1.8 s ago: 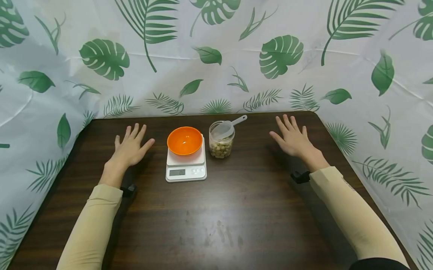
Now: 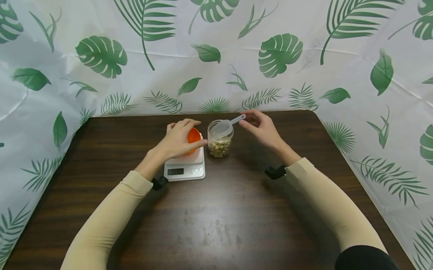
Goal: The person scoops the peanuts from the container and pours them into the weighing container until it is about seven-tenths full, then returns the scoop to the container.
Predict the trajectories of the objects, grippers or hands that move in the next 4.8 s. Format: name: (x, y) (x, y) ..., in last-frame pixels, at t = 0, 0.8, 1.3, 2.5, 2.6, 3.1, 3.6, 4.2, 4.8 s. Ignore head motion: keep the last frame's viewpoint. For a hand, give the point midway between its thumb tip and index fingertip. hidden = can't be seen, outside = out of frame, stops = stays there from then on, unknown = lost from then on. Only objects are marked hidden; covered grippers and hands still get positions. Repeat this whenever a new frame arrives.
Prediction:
translucent plastic scoop: (226, 127) (226, 127) (225, 128) (230, 127) (231, 126) (236, 122) (232, 125) (227, 129) (224, 130)
left hand: (211, 132) (225, 130) (228, 130) (227, 137) stops
right hand: (248, 118) (240, 123) (238, 123) (244, 120) (244, 119) (246, 115) (241, 119) (235, 124) (230, 128)

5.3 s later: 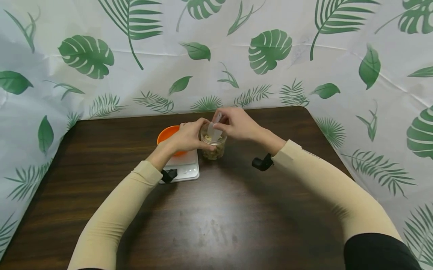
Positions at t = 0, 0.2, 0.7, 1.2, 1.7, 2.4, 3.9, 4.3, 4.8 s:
right hand: (220, 126) (221, 127) (219, 127) (219, 126) (228, 121) (223, 126) (219, 126) (218, 128) (220, 125)

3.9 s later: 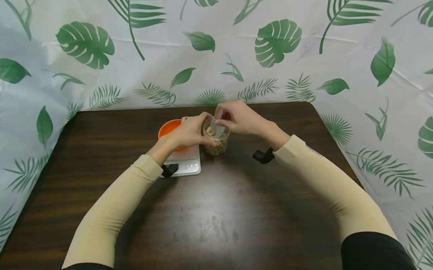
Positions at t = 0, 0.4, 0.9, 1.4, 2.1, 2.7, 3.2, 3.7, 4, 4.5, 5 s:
right hand: (223, 122) (221, 124) (224, 120) (221, 121) (220, 124) (219, 125) (220, 123) (219, 126) (218, 128) (220, 121) (231, 113)

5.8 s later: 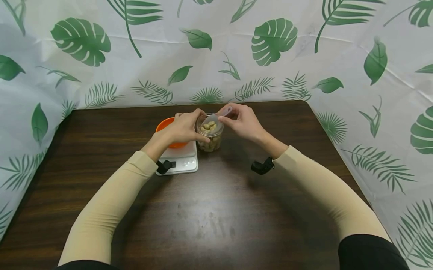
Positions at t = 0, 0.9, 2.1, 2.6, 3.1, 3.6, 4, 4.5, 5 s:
translucent plastic scoop: (213, 122) (219, 116) (220, 116) (217, 114) (203, 115) (203, 112) (217, 104) (218, 115) (211, 122)
left hand: (216, 129) (215, 128) (206, 120) (179, 129) (177, 133) (178, 133) (181, 131) (205, 128) (214, 128)
right hand: (225, 117) (237, 111) (239, 111) (238, 109) (220, 108) (219, 104) (232, 96) (227, 108) (217, 120)

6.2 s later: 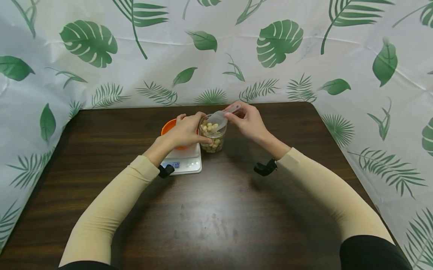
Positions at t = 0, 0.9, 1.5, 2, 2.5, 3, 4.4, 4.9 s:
translucent plastic scoop: (218, 120) (223, 118) (222, 119) (222, 119) (223, 119) (222, 116) (207, 115) (221, 106)
left hand: (217, 130) (217, 130) (217, 129) (217, 129) (216, 128) (215, 127) (185, 133) (193, 129)
right hand: (233, 112) (241, 111) (239, 113) (239, 114) (241, 114) (239, 110) (222, 108) (236, 98)

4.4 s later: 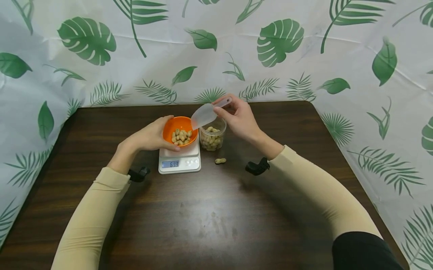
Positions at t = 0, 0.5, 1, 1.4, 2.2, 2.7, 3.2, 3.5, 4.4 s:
translucent plastic scoop: (206, 114) (221, 104) (220, 115) (213, 122) (212, 124) (213, 123) (219, 116) (221, 115) (227, 114)
left hand: (184, 132) (193, 128) (213, 124) (218, 126) stops
right hand: (222, 107) (236, 97) (228, 109) (220, 121) (220, 122) (222, 117) (236, 108) (239, 107) (248, 109)

